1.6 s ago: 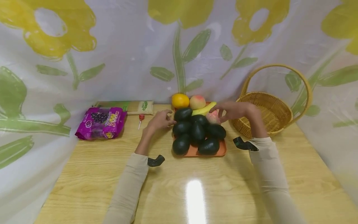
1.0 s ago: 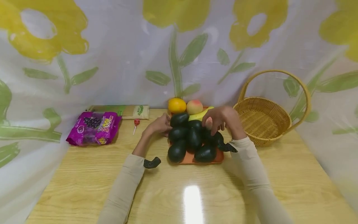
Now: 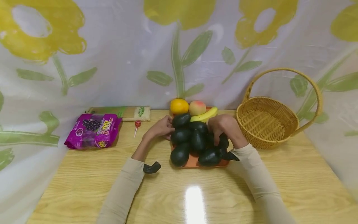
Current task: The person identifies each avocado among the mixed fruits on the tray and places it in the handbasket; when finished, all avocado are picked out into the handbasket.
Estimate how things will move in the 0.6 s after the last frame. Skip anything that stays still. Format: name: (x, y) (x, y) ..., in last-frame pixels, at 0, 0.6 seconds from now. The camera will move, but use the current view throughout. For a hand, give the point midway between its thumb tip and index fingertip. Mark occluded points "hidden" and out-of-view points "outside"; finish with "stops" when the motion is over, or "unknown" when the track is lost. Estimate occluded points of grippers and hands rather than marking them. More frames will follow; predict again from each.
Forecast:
dark green avocado: (220, 141) (222, 129)
right hand: (213, 140) (214, 131)

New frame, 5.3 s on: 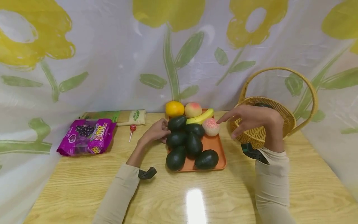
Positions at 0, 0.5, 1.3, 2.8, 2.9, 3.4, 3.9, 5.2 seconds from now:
dark green avocado: (206, 159) (206, 159) (206, 159) (211, 141) (212, 140) (218, 130) (235, 121) (270, 113)
right hand: (219, 131) (203, 152) (198, 157) (204, 142) (205, 140) (211, 131) (228, 120) (260, 108)

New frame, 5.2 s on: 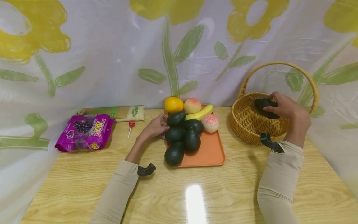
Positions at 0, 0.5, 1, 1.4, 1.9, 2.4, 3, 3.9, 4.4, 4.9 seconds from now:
dark green avocado: (271, 110) (277, 116) (277, 121) stops
right hand: (260, 104) (268, 110) (269, 114) (265, 112) (265, 110) (264, 110) (254, 98) (227, 96) (208, 107) (196, 121)

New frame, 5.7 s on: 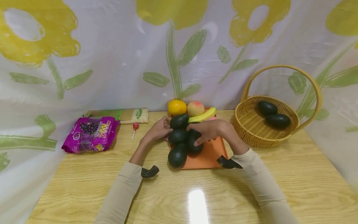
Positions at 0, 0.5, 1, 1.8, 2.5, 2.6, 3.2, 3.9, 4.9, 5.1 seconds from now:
dark green avocado: (195, 143) (195, 144) (194, 144) (194, 145) (201, 136) (203, 135) (209, 128) (220, 116) (255, 89) (259, 91)
right hand: (187, 137) (184, 139) (189, 141) (188, 146) (197, 136) (199, 134) (205, 130) (214, 118) (247, 91) (251, 92)

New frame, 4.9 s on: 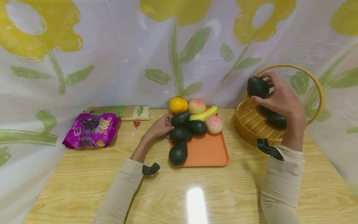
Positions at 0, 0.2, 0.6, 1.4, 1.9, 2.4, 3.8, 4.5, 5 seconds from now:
dark green avocado: (258, 88) (261, 90) (262, 98) (258, 110) stops
right hand: (250, 90) (254, 91) (255, 98) (252, 110) (253, 108) (254, 106) (236, 98) (217, 100) (201, 110)

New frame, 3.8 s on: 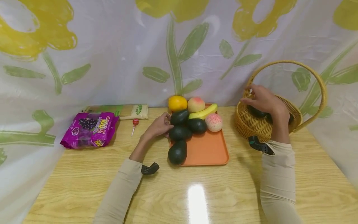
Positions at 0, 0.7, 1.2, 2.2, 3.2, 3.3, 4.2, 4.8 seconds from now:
dark green avocado: (196, 126) (196, 126) (196, 126) (194, 125) (193, 127) (193, 127) (201, 123) (221, 110)
right hand: (236, 95) (217, 98) (200, 108) (187, 126) (188, 128) (188, 129) (195, 124) (212, 111)

